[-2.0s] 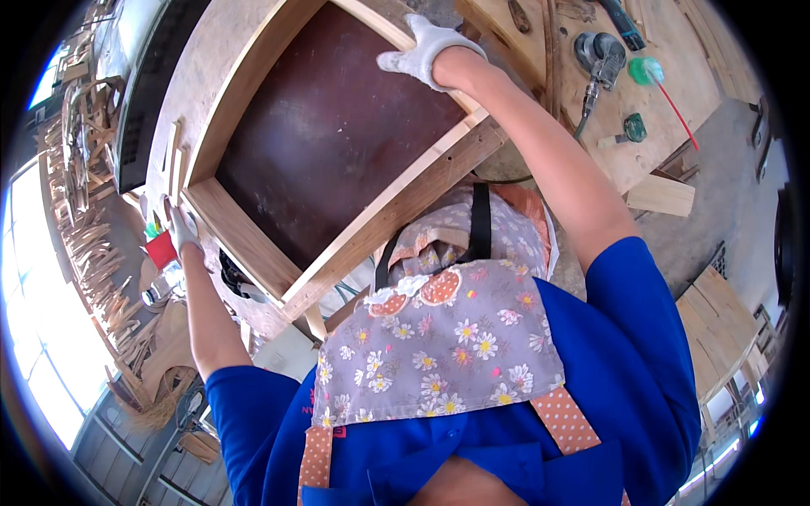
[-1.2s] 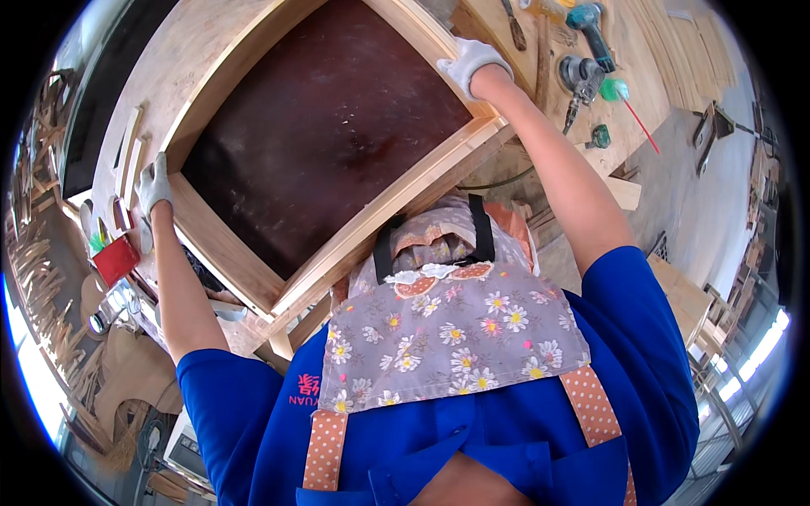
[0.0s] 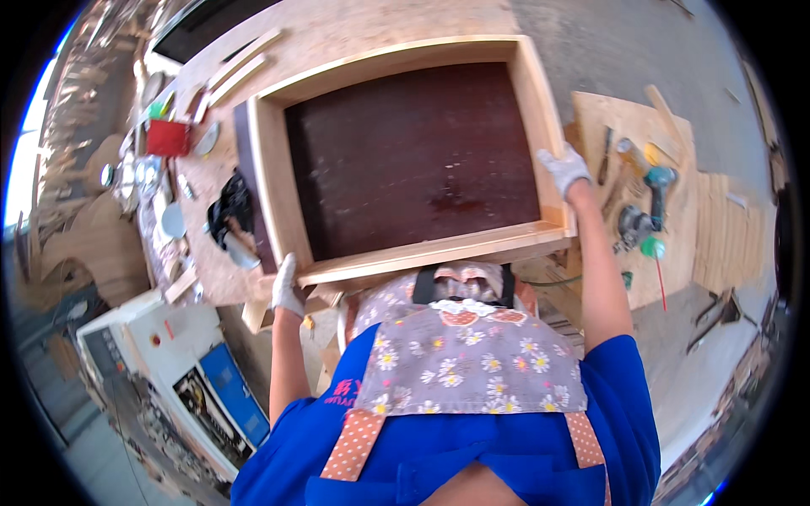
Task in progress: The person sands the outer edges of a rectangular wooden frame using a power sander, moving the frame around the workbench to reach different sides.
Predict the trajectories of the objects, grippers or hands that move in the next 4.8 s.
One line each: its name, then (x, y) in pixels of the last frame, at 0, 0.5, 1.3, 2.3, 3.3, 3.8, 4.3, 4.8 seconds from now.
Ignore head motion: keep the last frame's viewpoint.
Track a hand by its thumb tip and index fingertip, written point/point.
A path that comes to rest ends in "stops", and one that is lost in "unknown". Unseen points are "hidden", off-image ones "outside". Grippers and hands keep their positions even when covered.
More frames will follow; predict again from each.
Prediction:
rectangular wooden frame: (408, 157) (429, 116) (434, 140) (450, 137) (461, 143) (464, 145) (467, 147) (451, 148)
left hand: (292, 256)/(296, 254) (371, 171)/(338, 168) (321, 143)/(319, 135) (315, 157)/(314, 161) (252, 169)/(284, 172) (324, 162)/(334, 167) (318, 163)/(323, 169) (319, 165)/(325, 169)
right hand: (542, 152)/(550, 146) (537, 175)/(558, 175) (536, 205)/(543, 195) (620, 219)/(643, 233) (557, 137)/(567, 134) (556, 151)/(559, 148) (534, 182)/(542, 165) (515, 187)/(523, 177)

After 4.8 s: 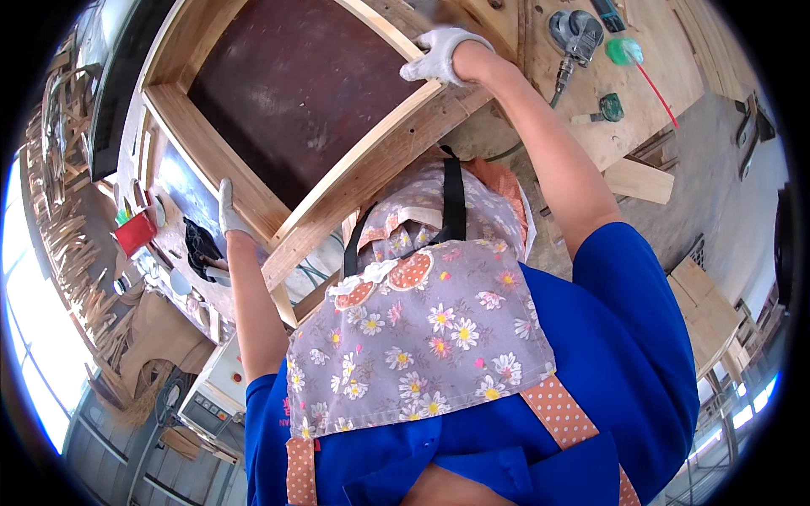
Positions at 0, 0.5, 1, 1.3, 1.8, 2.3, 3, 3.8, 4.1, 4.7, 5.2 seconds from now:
rectangular wooden frame: (291, 94) (281, 85) (294, 65) (319, 65) (320, 72) (335, 82) (293, 103) (274, 88) (293, 74) (325, 100) (329, 101)
pneumatic orbital sander: (576, 35) (576, 35) (576, 35) (576, 35) (576, 35) (576, 35) (576, 35) (588, 35) (592, 33) (548, 160) (475, 124)
left hand: (227, 182)/(241, 175) (231, 202)/(249, 187) (281, 229)/(297, 214) (295, 249)/(308, 232) (298, 261)/(311, 242) (285, 239)/(301, 227) (242, 213)/(266, 203) (338, 203)/(311, 168) (319, 193)/(306, 177) (360, 214)/(355, 191) (353, 207)/(350, 171)
right hand: (406, 73)/(420, 53) (400, 18)/outside outside outside outside outside (374, 29)/(387, 14) (571, 11)/outside (588, 27)/(617, 24) (563, 171)/(573, 162) (484, 132)/(504, 130)

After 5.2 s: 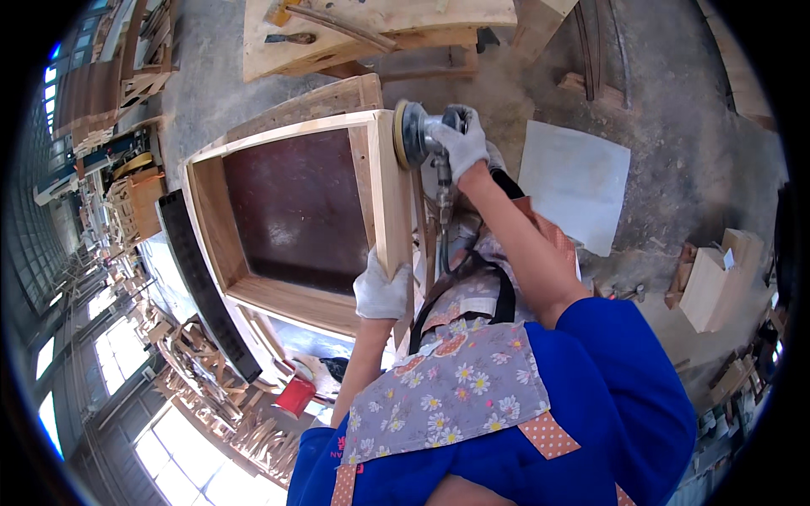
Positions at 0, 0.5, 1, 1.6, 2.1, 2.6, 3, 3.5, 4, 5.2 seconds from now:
rectangular wooden frame: (301, 221) (301, 212) (302, 214) (302, 207) (302, 210) (300, 210) (298, 210) (300, 208) (296, 217) (293, 195)
pneumatic orbital sander: (423, 134) (422, 109) (414, 121) (429, 108) (407, 92) (410, 96) (401, 98) (448, 150) (475, 200) (424, 252)
left hand: (406, 266)/(384, 246) (396, 263)/(378, 245) (397, 262)/(378, 242) (400, 261)/(381, 242) (400, 260)/(380, 241) (396, 256)/(378, 237) (396, 252)/(377, 232) (391, 238)/(375, 218) (366, 221)/(351, 195) (374, 244)/(368, 225)
right hand: (430, 132)/(445, 114) (419, 106)/(436, 91) (411, 114)/(431, 98) (423, 109)/(442, 97) (405, 87)/(428, 72) (403, 86)/(425, 76) (401, 87)/(423, 79) (443, 137)/(462, 123) (475, 164)/(493, 143) (424, 202)/(437, 170)

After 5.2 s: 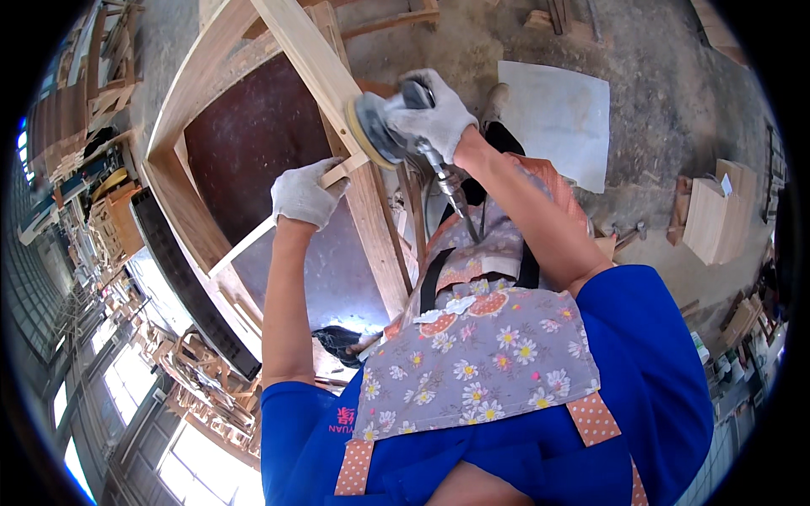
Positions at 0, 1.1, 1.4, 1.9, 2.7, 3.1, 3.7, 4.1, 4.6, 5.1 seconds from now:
rectangular wooden frame: (253, 142) (256, 138) (259, 136) (264, 136) (238, 144) (239, 142) (233, 145) (257, 149) (246, 147) (110, 225)
pneumatic orbital sander: (385, 125) (359, 113) (408, 133) (414, 136) outside outside outside outside outside outside
left hand: (345, 181)/(337, 162) (347, 188)/(338, 168) (345, 187)/(339, 167) (343, 192)/(335, 172) (333, 89)/(298, 74) (351, 83)/(314, 72) (254, 72)/(210, 80) (233, 63)/(229, 53) (208, 73)/(210, 71) (70, 301)/(70, 308)
right hand: (392, 120)/(404, 89) (368, 115)/(381, 68) (404, 125)/(417, 101) (407, 128)/(423, 103) outside outside outside outside outside (432, 54)/(428, 38)

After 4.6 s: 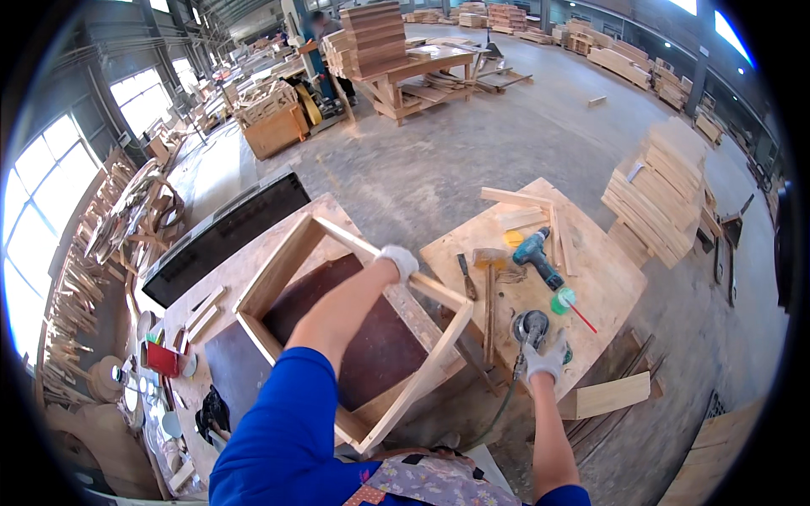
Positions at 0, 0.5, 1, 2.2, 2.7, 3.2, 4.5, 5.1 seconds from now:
rectangular wooden frame: (352, 329) (280, 219) (326, 298) (337, 338) (327, 354) (328, 360) stops
pneumatic orbital sander: (532, 328) (532, 328) (532, 328) (520, 323) (450, 407) (428, 388) stops
left hand: (405, 276)/(407, 273) (217, 174)/(211, 165) (236, 298)/(233, 302) (390, 392)/(384, 372) (364, 418)/(366, 399) (368, 417)/(370, 397) (369, 413)/(374, 394) (373, 413)/(373, 391)
right hand: (526, 350)/(563, 332) (453, 431)/(466, 418) (445, 391)/(448, 376) (514, 321)/(543, 312) (450, 421)/(475, 405) (433, 391)/(455, 390) (423, 395)/(443, 397) (431, 390)/(448, 392)

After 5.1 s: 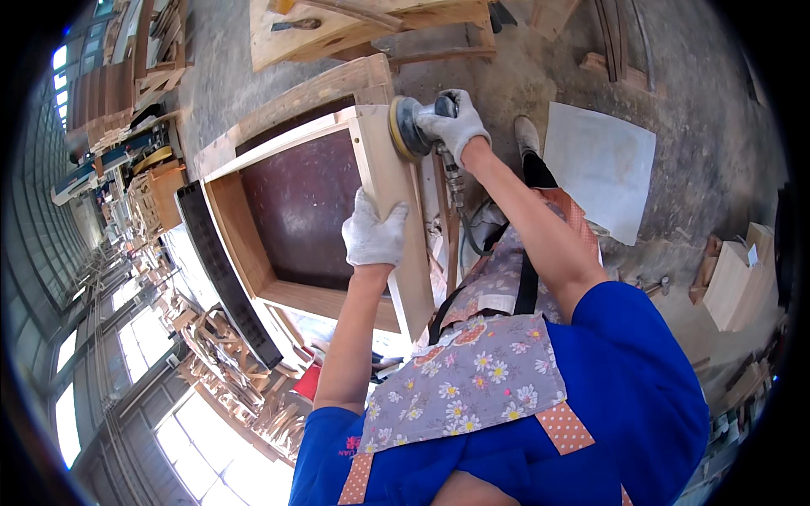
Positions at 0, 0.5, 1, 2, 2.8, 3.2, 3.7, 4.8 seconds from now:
rectangular wooden frame: (319, 218) (321, 217) (315, 192) (317, 186) (324, 184) (322, 187) stops
pneumatic orbital sander: (418, 125) (424, 129) (464, 168) (448, 191) (451, 180) (449, 183) (444, 181) (437, 190)
left hand: (401, 204)/(377, 188) (394, 193)/(373, 179) (370, 201)/(353, 155) (413, 238)/(403, 224) (411, 238)/(398, 224) stops
right hand: (417, 115)/(440, 97) (422, 117)/(445, 100) (469, 165)/(480, 137) (443, 186)/(458, 156) (447, 172)/(463, 149) (444, 178)/(461, 151) (440, 177)/(458, 150) (437, 190)/(454, 152)

